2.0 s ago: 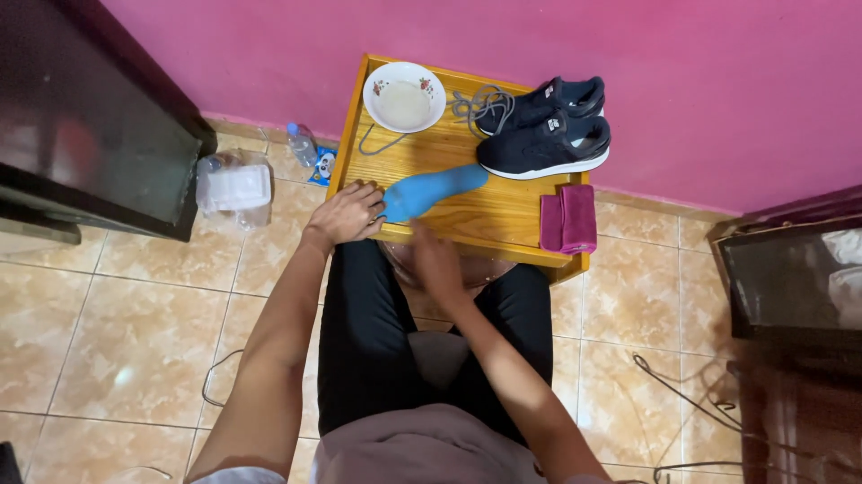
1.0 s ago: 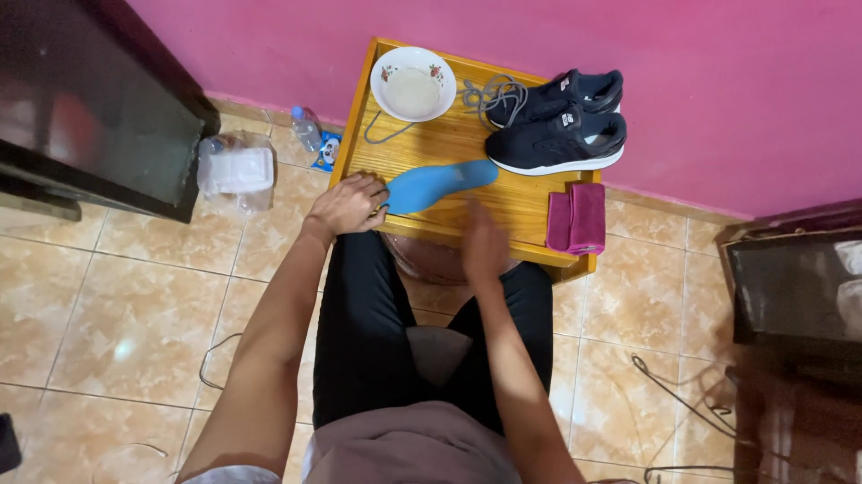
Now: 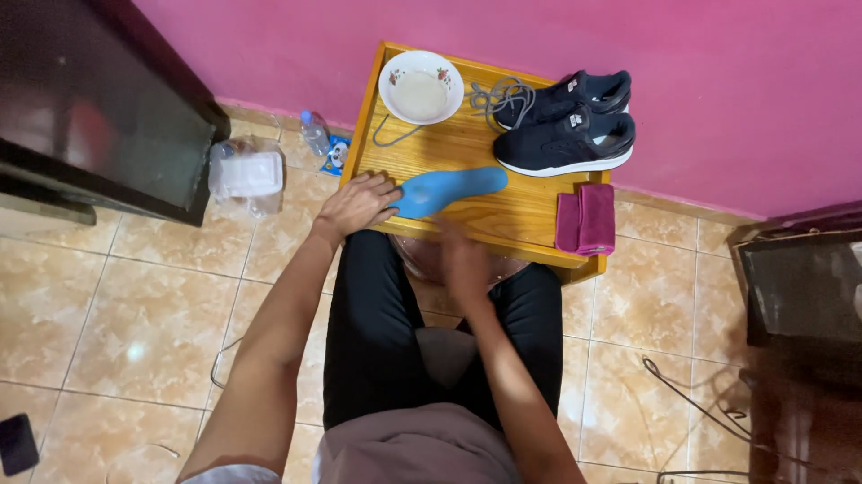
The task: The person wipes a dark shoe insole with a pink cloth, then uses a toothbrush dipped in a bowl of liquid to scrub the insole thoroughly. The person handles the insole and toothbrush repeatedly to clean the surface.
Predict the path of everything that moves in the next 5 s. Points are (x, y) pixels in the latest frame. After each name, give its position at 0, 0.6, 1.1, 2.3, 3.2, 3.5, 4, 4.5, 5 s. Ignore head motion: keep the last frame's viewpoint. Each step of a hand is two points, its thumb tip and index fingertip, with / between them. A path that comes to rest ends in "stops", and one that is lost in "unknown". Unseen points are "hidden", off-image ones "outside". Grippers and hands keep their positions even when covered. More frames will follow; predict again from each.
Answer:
blue shoe insole: (447, 188) (430, 173) (435, 179) (436, 184) (439, 177) (440, 177) (440, 179) (440, 179) (440, 190)
toothbrush: (436, 216) (421, 223) (436, 202) (451, 214) (411, 228) (417, 231) (457, 215) (432, 221) (420, 231)
left hand: (401, 206)/(394, 199) (393, 207)/(403, 168) (383, 195)/(407, 160) (389, 203)/(402, 187) (389, 195)/(397, 186) (390, 195)/(397, 186) (390, 196)/(397, 187) (391, 195)/(400, 187) (384, 200)/(396, 188)
right hand: (445, 237)/(436, 220) (429, 237)/(424, 223) (448, 223)/(441, 203) (467, 237)/(453, 218) (425, 253)/(413, 229) (431, 257)/(419, 230) (468, 241)/(460, 221) (447, 237)/(433, 225) (440, 263)/(426, 235)

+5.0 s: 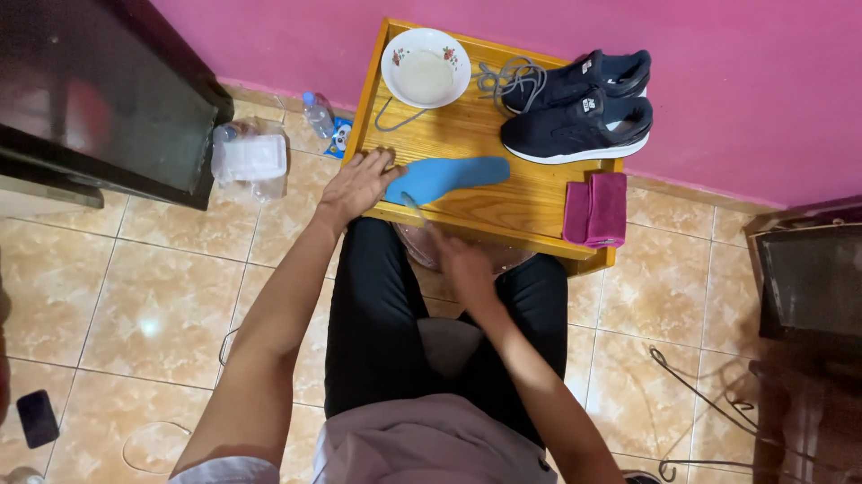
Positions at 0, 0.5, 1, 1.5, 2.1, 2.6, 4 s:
blue shoe insole: (444, 176) (445, 169) (440, 159) (445, 163) (446, 177) stops
toothbrush: (423, 219) (457, 203) (433, 219) (427, 221) (478, 198) (438, 209) (490, 191)
right hand: (443, 252)/(429, 224) (464, 230)/(457, 206) (449, 247)/(440, 222) (446, 248)/(429, 223) (480, 229)/(477, 208) (448, 244)/(440, 212) (490, 218)/(492, 192)

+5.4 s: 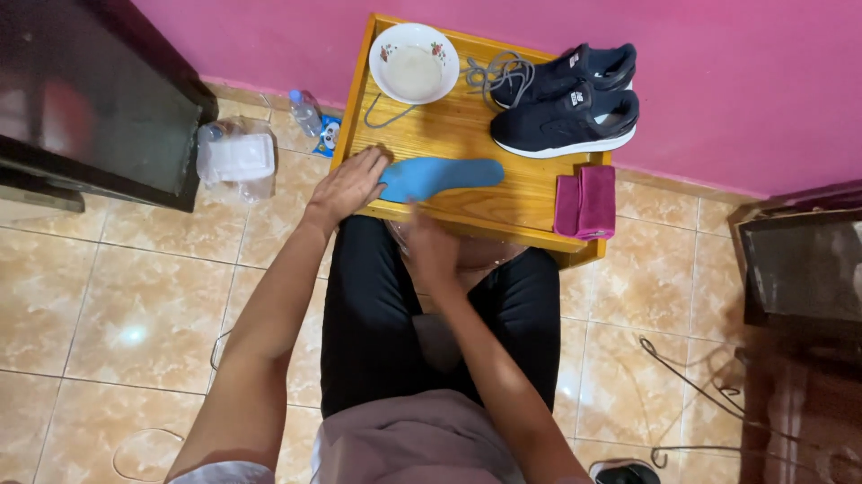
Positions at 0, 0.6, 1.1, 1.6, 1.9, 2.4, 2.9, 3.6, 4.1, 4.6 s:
blue shoe insole: (439, 176) (439, 178) (440, 179) (438, 173) (428, 151) (429, 153) (429, 150) (434, 162) stops
toothbrush: (411, 203) (472, 193) (457, 204) (421, 214) (448, 197) (448, 191) (413, 206) (426, 201) (468, 183) (430, 202)
left hand: (385, 187)/(386, 165) (387, 187)/(389, 164) (390, 186)/(387, 176) (383, 187)/(403, 173) (381, 180)/(396, 162) (381, 179)/(392, 169) stops
right hand: (408, 230)/(413, 225) (478, 223)/(476, 194) (459, 235)/(460, 202) (434, 247)/(426, 222) (458, 223)/(457, 203) (459, 208)/(457, 199) (427, 229)/(429, 222) (437, 222)/(435, 215) (472, 206)/(473, 195) (435, 227)/(433, 215)

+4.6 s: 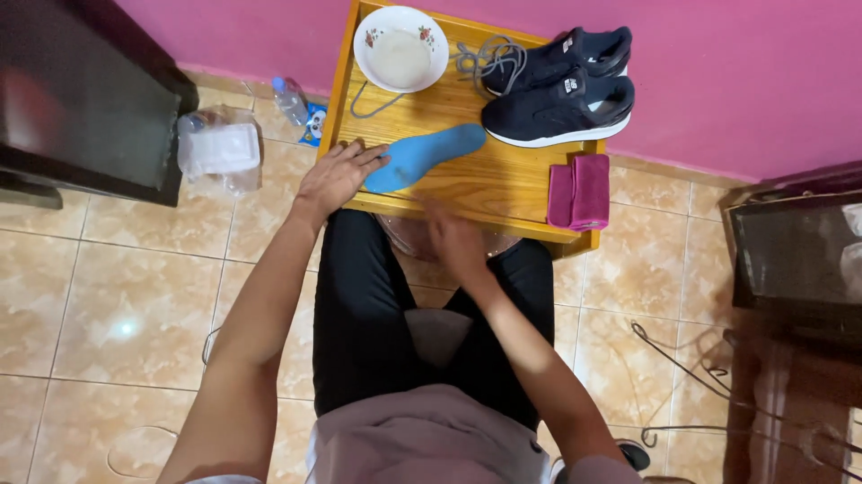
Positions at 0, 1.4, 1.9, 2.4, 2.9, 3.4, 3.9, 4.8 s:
toothbrush: (420, 195) (491, 156) (406, 193) (437, 187) (463, 172) (401, 208) (438, 188) (488, 152)
left hand: (360, 171)/(387, 161) (378, 177)/(389, 160) (378, 179)/(388, 161) (375, 176)/(388, 161) (369, 176)/(386, 162) stops
right hand: (426, 220)/(424, 208) (495, 175)/(496, 160) (415, 216)/(412, 207) (445, 204)/(446, 195) (467, 195)/(471, 183) (409, 235)/(411, 223) (444, 211)/(447, 203) (491, 171)/(493, 159)

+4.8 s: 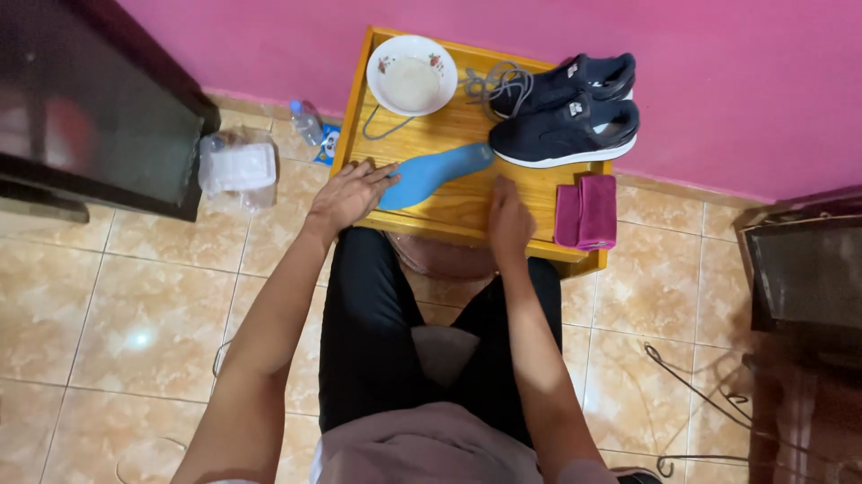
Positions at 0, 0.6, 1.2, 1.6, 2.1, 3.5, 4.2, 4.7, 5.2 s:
toothbrush: (496, 172) (423, 199) (408, 220) (426, 222) (416, 225) (484, 164) (487, 170) (405, 216) (452, 193)
left hand: (381, 191)/(399, 179) (384, 194)/(379, 173) (379, 194)/(396, 178) (388, 198)/(398, 174) (395, 202)/(388, 185) (377, 199)/(388, 185) (376, 199)/(384, 188) (373, 198)/(395, 164) (379, 198)/(393, 180)
right hand: (499, 191)/(501, 179) (433, 216)/(435, 216) (415, 233)/(414, 225) (435, 237)/(434, 226) (429, 246)/(421, 232) (490, 181)/(489, 170) (489, 194)/(488, 177) (414, 233)/(406, 215) (459, 211)/(458, 201)

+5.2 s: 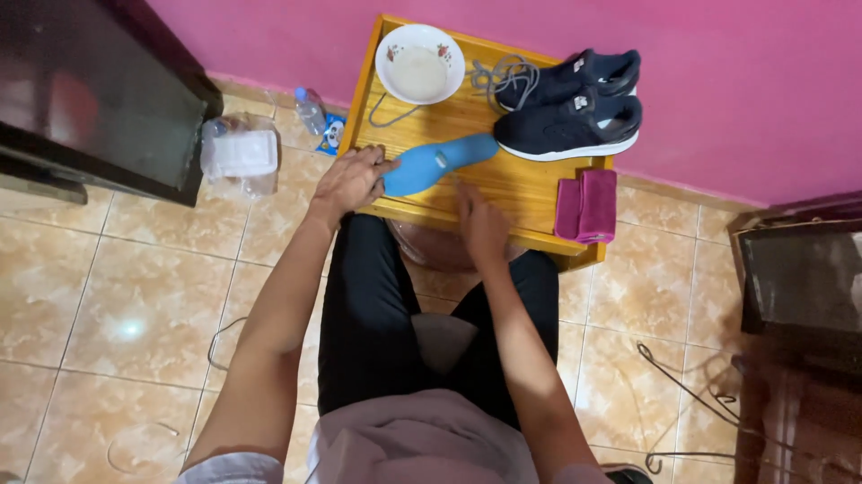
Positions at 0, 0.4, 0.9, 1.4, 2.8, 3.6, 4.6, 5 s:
toothbrush: (455, 180) (423, 202) (477, 186) (441, 192) (413, 210) (423, 182) (415, 177) (423, 177)
left hand: (382, 183)/(396, 166) (379, 177)/(395, 167) (384, 179)/(395, 168) (379, 176)/(392, 168) (386, 181)/(393, 167) (382, 183)/(398, 149) (386, 184)/(383, 163) (386, 183)/(386, 173)
right hand: (461, 198)/(461, 188) (427, 225)/(424, 217) (488, 202)/(486, 205) (446, 217)/(444, 201) (424, 234)/(418, 218) (425, 201)/(430, 199) (422, 200)/(419, 188) (431, 195)/(427, 182)

